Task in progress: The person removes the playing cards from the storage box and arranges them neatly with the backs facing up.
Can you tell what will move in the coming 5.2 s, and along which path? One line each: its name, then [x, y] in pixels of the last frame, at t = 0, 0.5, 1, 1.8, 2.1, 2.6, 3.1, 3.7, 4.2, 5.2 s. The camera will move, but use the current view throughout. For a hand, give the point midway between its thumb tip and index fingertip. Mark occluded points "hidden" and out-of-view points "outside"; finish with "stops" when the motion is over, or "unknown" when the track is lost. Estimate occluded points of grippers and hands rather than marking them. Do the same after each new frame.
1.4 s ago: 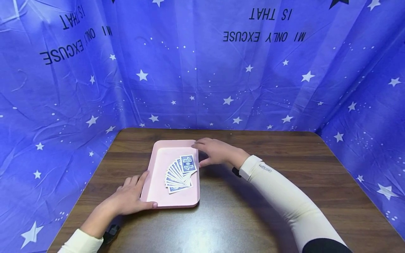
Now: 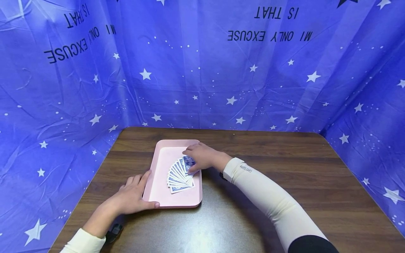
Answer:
blue-backed playing card: [190, 164] [190, 164] [190, 164] [190, 164] [189, 164] [189, 161] [191, 159] [200, 157] [211, 155] [214, 158]
right hand: [184, 164] [185, 165] [185, 166] [185, 166] [184, 165] [184, 161] [186, 160] [195, 158] [206, 156] [209, 159]

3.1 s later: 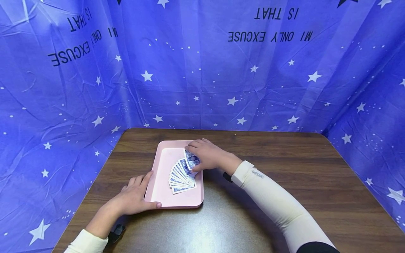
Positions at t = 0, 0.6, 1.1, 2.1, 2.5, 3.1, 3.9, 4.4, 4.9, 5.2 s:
blue-backed playing card: [192, 160] [201, 157] [212, 155] [215, 158] stops
right hand: [187, 160] [196, 159] [207, 156] [210, 160] [211, 160] [211, 160] [210, 155] [203, 153] [193, 158] [189, 164]

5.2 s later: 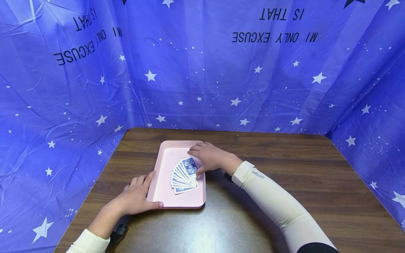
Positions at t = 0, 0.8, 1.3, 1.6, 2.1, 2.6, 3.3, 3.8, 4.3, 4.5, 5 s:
blue-backed playing card: [190, 167] [190, 167] [191, 167] [191, 167] [191, 167] [192, 166] [193, 161] [205, 157] [223, 156] [230, 157] [238, 158]
right hand: [191, 164] [187, 168] [187, 169] [187, 169] [187, 168] [188, 169] [188, 163] [201, 158] [220, 158] [227, 159] [235, 160]

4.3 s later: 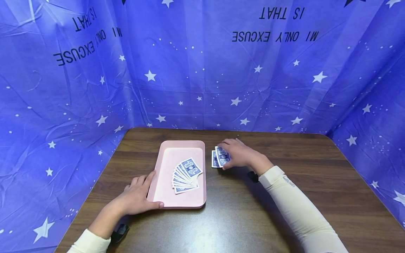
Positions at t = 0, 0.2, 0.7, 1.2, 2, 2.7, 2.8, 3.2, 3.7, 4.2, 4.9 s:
blue-backed playing card: [223, 156] [230, 157] [238, 158] stops
right hand: [220, 158] [227, 158] [235, 160] [234, 161] [232, 162] [232, 160] [230, 158] [219, 155] [202, 160] [190, 167] [188, 170]

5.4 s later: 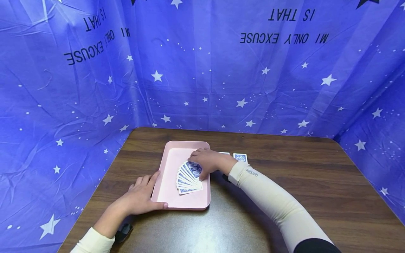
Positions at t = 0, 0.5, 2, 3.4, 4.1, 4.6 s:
blue-backed playing card: [196, 169] [195, 168] [199, 173] [198, 171] [208, 164] [228, 163]
right hand: [193, 171] [193, 170] [196, 170] [194, 173] [205, 166] [225, 164]

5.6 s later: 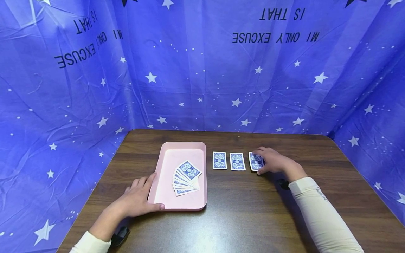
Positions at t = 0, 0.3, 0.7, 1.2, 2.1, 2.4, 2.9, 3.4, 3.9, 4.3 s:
right hand: [255, 164] [255, 165] [254, 165] [254, 164] [218, 157] [207, 159] [194, 166] [188, 170] stops

